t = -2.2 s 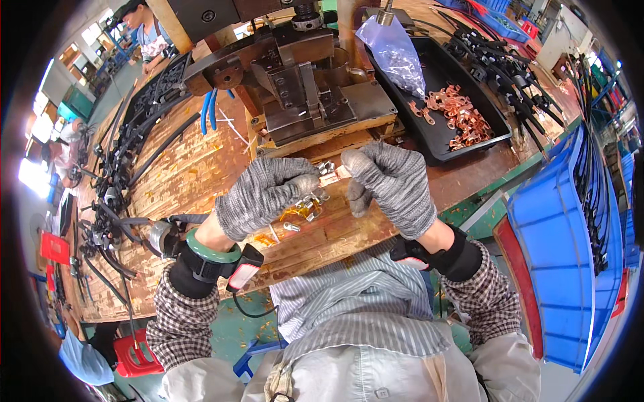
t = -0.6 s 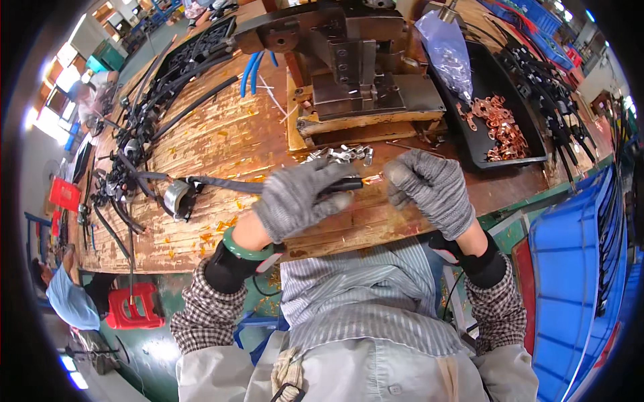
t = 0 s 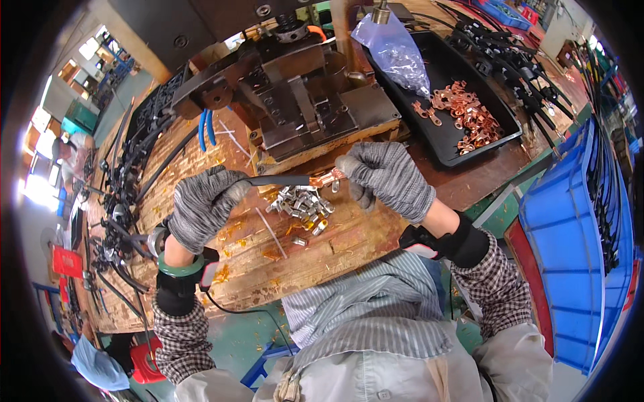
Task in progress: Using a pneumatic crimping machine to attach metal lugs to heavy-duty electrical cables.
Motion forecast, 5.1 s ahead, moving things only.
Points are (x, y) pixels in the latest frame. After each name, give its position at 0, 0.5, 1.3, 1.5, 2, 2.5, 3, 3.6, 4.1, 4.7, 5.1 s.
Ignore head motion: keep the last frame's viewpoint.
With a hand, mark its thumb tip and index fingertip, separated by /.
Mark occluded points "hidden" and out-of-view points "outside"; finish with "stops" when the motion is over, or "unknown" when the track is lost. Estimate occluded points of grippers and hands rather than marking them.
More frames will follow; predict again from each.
black cable assembly with relay and end lugs: (159, 239) (265, 148) (256, 129) (244, 116) (218, 176) (207, 187) (196, 180) (168, 193) (246, 127) (239, 130) (239, 128)
left hand: (243, 191)/(243, 180) (240, 155)/(239, 156) (232, 137)/(230, 133) (224, 133)/(222, 132) (318, 201)/(316, 170) (314, 204)/(312, 185) (305, 196)/(307, 162) (238, 161)/(240, 153) (226, 144)/(232, 132) (220, 143)/(230, 134) (221, 141)/(233, 129)
right hand: (342, 161)/(347, 179) (342, 127)/(340, 139) (326, 116)/(325, 131) (323, 108)/(324, 128) (362, 164)/(365, 182) (357, 189)/(363, 186) (357, 168)/(363, 183) (334, 125)/(344, 141) (324, 103)/(328, 122) (341, 104)/(350, 127) (402, 120)/(405, 143)

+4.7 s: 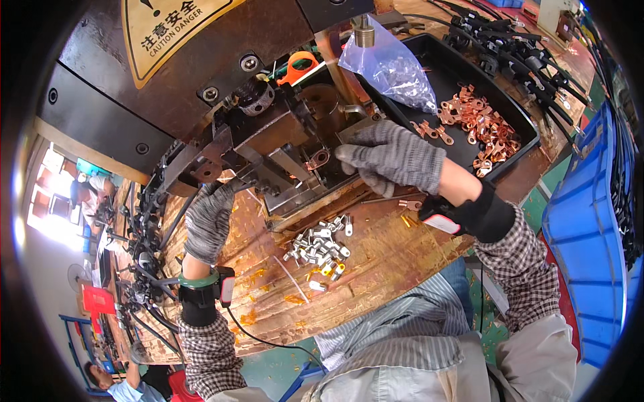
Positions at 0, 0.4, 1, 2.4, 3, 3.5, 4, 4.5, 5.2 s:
black cable assembly with relay and end lugs: (245, 183) (244, 182) (202, 272) (194, 275) (171, 343) (185, 334) (249, 274) (245, 276) (244, 281)
left hand: (228, 198)/(236, 188) (229, 197)/(237, 184) (265, 264)/(274, 249) (338, 267)/(335, 239) (63, 312)/(59, 288) (58, 298)/(61, 275) (215, 286)/(203, 278) (326, 280)/(329, 262) (310, 269)/(319, 263)
right hand: (339, 151)/(353, 172) (406, 162)/(413, 184) (367, 254)/(364, 261) (391, 257)/(394, 261) (321, 293)/(326, 262) (286, 367)/(282, 357) (323, 288)/(323, 286) (351, 264)/(352, 266) (333, 248)/(338, 256)

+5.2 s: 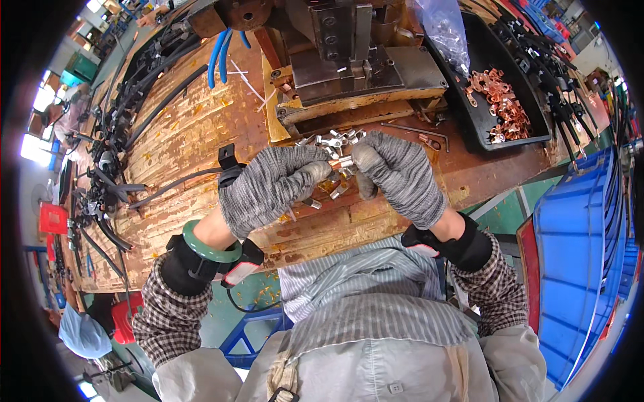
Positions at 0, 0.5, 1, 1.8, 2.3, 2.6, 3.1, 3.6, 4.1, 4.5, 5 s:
black cable assembly with relay and end lugs: (230, 173) (226, 168) (221, 183) (254, 197) (264, 171) (286, 200) (221, 177) (219, 127) (221, 115) (217, 122) (219, 122)
left hand: (325, 169)/(329, 169) (318, 170)/(323, 168) (326, 179)/(331, 171) (261, 222)/(250, 176) (267, 201)/(270, 140) (274, 235)/(272, 152) (240, 225)/(227, 150) (220, 134)/(229, 109) (207, 98)/(229, 105) (214, 95)/(231, 104) (217, 94)/(227, 104)
right hand: (359, 150)/(354, 167) (368, 144)/(356, 163) (354, 173)/(352, 165) (384, 164)/(384, 175) (393, 156)/(392, 167) (431, 159)/(425, 169) (407, 111)/(404, 124) (379, 66)/(376, 81) (365, 57)/(361, 71) (400, 55)/(396, 66) (471, 140)/(461, 153)

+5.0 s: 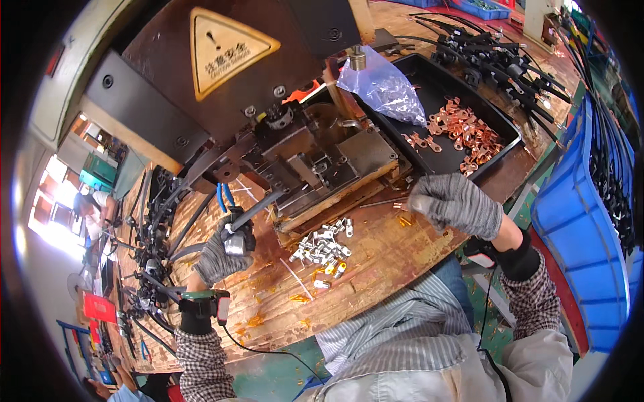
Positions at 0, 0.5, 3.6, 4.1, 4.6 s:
black cable assembly with relay and end lugs: (238, 237) (282, 328) hidden hidden (611, 208)
left hand: (230, 216)/(240, 223) (287, 324)/(287, 297) (352, 334)/(348, 312) (349, 336)/(345, 315) (325, 326)/(331, 312)
right hand: (417, 202)/(418, 212) (405, 260)/(403, 248) unknown

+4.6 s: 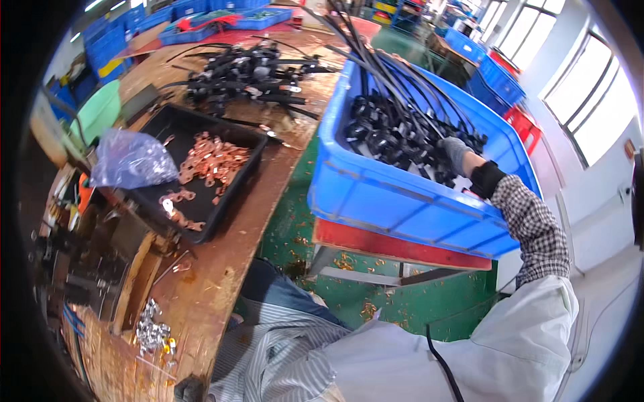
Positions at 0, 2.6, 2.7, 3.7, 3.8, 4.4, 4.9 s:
left hand: (205, 393)/(201, 379) (182, 397)/(176, 391) (181, 398)/(175, 392) (183, 394)/(173, 387) (184, 399)/(174, 391) outside/(170, 401) outside/(127, 385)
right hand: (437, 142)/(436, 148) (195, 100)/(190, 90) (225, 92)/(231, 79) (241, 77)/(239, 82) (220, 64)/(219, 71) outside outside/(159, 368)

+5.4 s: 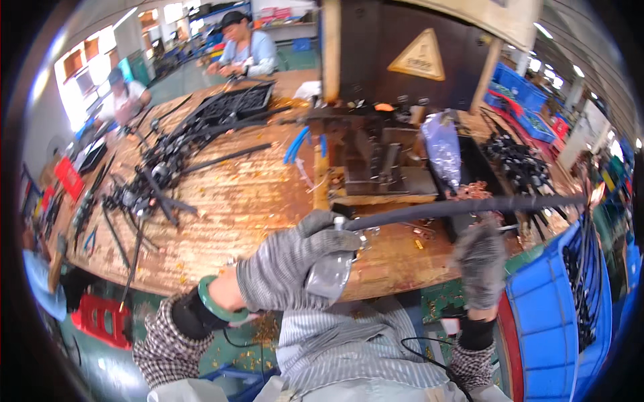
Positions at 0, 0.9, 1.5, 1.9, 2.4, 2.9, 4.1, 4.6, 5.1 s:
black cable assembly with relay and end lugs: (334, 263) (345, 240) (243, 229) (257, 230) (271, 220) (267, 231) (330, 182) (328, 167) (322, 170)
left hand: (337, 300)/(358, 244) (322, 273)/(335, 225) (228, 253)/(236, 220) (347, 251)/(349, 233) (340, 227)/(337, 234) (343, 245)/(346, 237) (306, 189)/(313, 179) (300, 172)/(312, 161) (299, 174)/(311, 163)
right hand: (491, 249)/(475, 219) (470, 247)/(466, 234) (397, 241)/(382, 239) (382, 242)/(371, 236) (438, 222)/(427, 219) (430, 235)/(422, 242) (408, 182)/(403, 193) (393, 167)/(388, 177) (408, 166)/(405, 175)

